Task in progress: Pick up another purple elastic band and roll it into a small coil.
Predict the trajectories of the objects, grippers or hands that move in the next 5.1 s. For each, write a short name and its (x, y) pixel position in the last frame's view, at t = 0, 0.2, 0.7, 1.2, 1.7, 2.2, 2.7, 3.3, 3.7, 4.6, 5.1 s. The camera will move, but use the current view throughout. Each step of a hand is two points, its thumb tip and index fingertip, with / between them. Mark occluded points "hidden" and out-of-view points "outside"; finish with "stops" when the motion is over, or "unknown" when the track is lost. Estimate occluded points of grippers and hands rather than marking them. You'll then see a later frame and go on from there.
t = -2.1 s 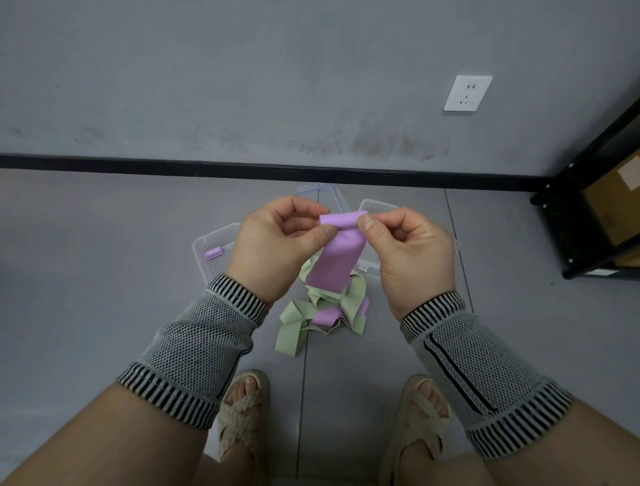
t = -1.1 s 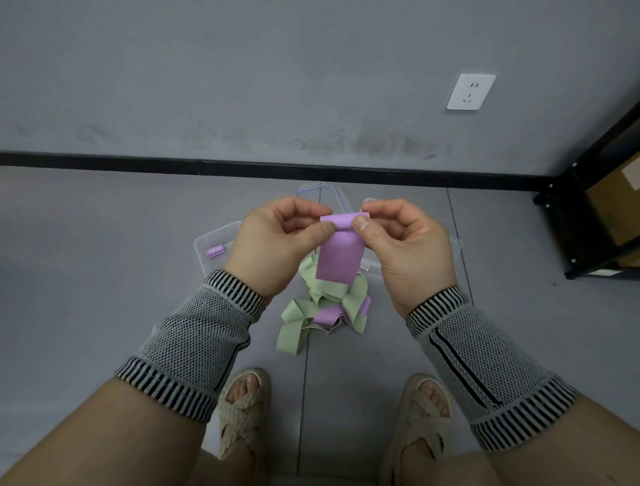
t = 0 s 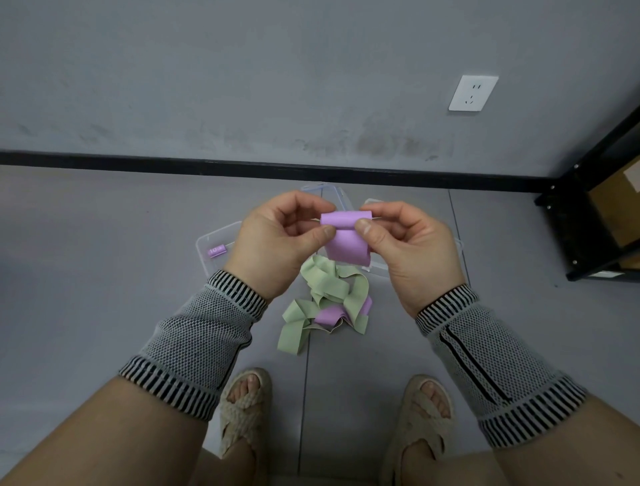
left hand: (331, 232)/(333, 211) (333, 228)/(332, 208) (324, 213)/(341, 209) (333, 231)/(333, 220) (333, 221)/(332, 217) (325, 230)/(325, 222) (328, 240)/(324, 236) (331, 230)/(324, 231) (333, 233)/(328, 236) (327, 241)/(323, 244) (328, 244)/(326, 251)
right hand: (357, 224)/(362, 209) (358, 227)/(363, 207) (368, 212)/(368, 217) (374, 210)/(379, 214) (343, 240)/(350, 222) (364, 221)/(358, 224) (366, 223)/(359, 228) (371, 216)/(366, 226) (376, 214)/(371, 222) (370, 219)/(364, 223) (375, 218)/(368, 227)

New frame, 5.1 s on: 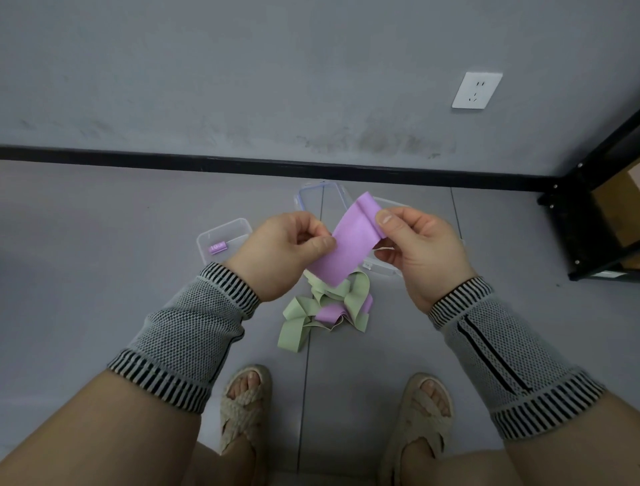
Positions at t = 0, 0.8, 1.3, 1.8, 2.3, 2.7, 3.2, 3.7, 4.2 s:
purple elastic band: (349, 240) (342, 238) (345, 237) (346, 238) (335, 239) (335, 248) (340, 223) stops
left hand: (330, 240)/(327, 247) (326, 224)/(325, 215) (333, 222)/(330, 218) (334, 225)/(328, 219) (326, 221)/(321, 216) (337, 227)/(325, 214) (319, 220)/(309, 201) stops
right hand: (377, 215)/(371, 223) (366, 220)/(367, 223) (360, 222)/(371, 216) (360, 224)/(376, 218) (354, 224)/(364, 222) (352, 227)/(341, 220) (369, 224)/(373, 214) (362, 224)/(360, 209) (356, 222)/(379, 204)

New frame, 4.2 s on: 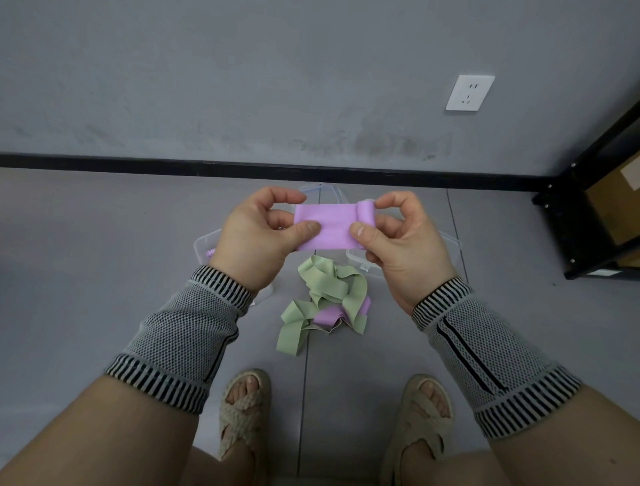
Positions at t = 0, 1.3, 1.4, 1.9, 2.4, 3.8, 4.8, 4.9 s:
left hand: (316, 224)/(305, 201) (320, 223)/(308, 199) (323, 224)/(313, 200) (328, 226)/(318, 200) (327, 224)/(314, 200) (335, 225)/(322, 202) (323, 216)/(312, 197) (321, 214)/(311, 199)
right hand: (351, 225)/(373, 208) (345, 233)/(345, 213) (344, 234)/(349, 218) (337, 226)/(358, 209) (346, 217)/(357, 199) (335, 220)/(344, 218) (342, 223)/(341, 214) (344, 225)/(341, 213)

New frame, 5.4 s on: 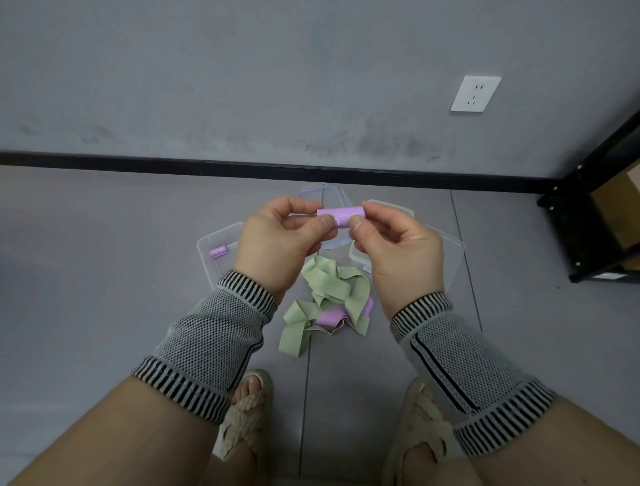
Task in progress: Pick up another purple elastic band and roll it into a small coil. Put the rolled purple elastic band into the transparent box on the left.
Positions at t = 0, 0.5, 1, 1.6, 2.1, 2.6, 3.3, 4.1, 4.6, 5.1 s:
purple elastic band: (341, 215) (352, 209) (350, 212) (314, 218) (200, 221) (225, 265) (220, 257) stops
left hand: (331, 218)/(323, 210) (331, 215)/(331, 201) (332, 217)/(333, 199) (303, 227)/(299, 212) (195, 230)/(190, 215) (212, 269)/(197, 257) (212, 266)/(199, 253) stops
right hand: (353, 219)/(360, 202) (366, 207)/(371, 203) (368, 209)/(367, 209) (334, 213)/(335, 211) (210, 216)/(215, 214) (231, 260)/(233, 258) (225, 251)/(228, 252) (222, 255)/(228, 252) stops

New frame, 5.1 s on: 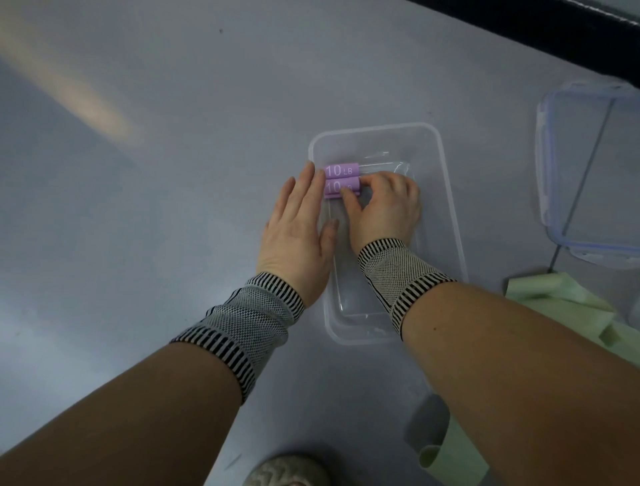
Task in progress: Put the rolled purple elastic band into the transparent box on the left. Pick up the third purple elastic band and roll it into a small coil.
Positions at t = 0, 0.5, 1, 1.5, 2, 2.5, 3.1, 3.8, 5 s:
purple elastic band: (513, 410) (513, 410) (513, 410) (513, 410) (513, 410) (513, 410) (553, 417) (590, 404) hidden
left hand: (332, 217)/(316, 168) (331, 219)/(317, 169) (334, 217)/(316, 170) (347, 209)/(321, 152) (564, 385)/(560, 317) outside/(555, 433) (592, 447)/(577, 430) (599, 425)/(599, 385) unknown
right hand: (343, 185)/(357, 184) (343, 186)/(359, 183) (340, 188)/(361, 182) (354, 197)/(373, 171) (574, 402)/(584, 336) outside (599, 478)/(598, 447) outside unknown

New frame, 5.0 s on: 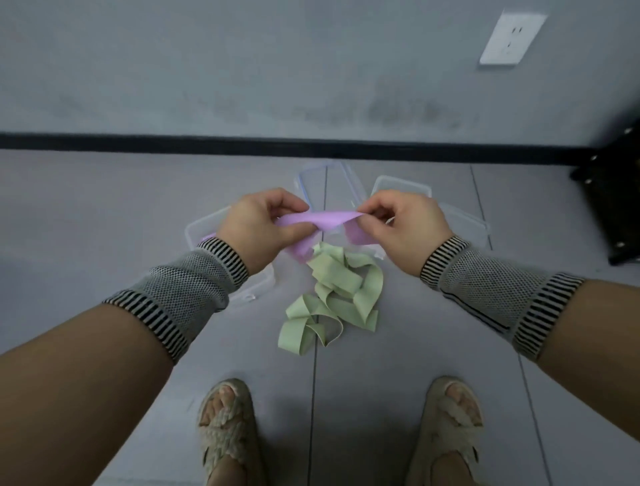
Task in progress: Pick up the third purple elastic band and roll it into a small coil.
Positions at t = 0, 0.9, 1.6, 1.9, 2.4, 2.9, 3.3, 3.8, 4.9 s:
purple elastic band: (324, 220) (353, 259) (339, 277) (332, 248) (346, 251) (329, 239) (349, 251) (342, 245) (321, 248)
left hand: (315, 225)/(308, 213) (283, 251)/(275, 226) (328, 235)/(319, 241) (315, 223)/(306, 236) (319, 216)/(328, 225) (311, 210)/(324, 227) (325, 221)/(335, 229) (323, 208)/(333, 225) (315, 202)/(327, 221)
right hand: (359, 215)/(356, 217) (400, 228)/(396, 232) (381, 213)/(384, 220) (376, 231)/(382, 220) (363, 230)/(360, 231) (382, 204)/(384, 215) (368, 235)/(384, 251) (374, 221)/(391, 241) (379, 211)/(370, 169)

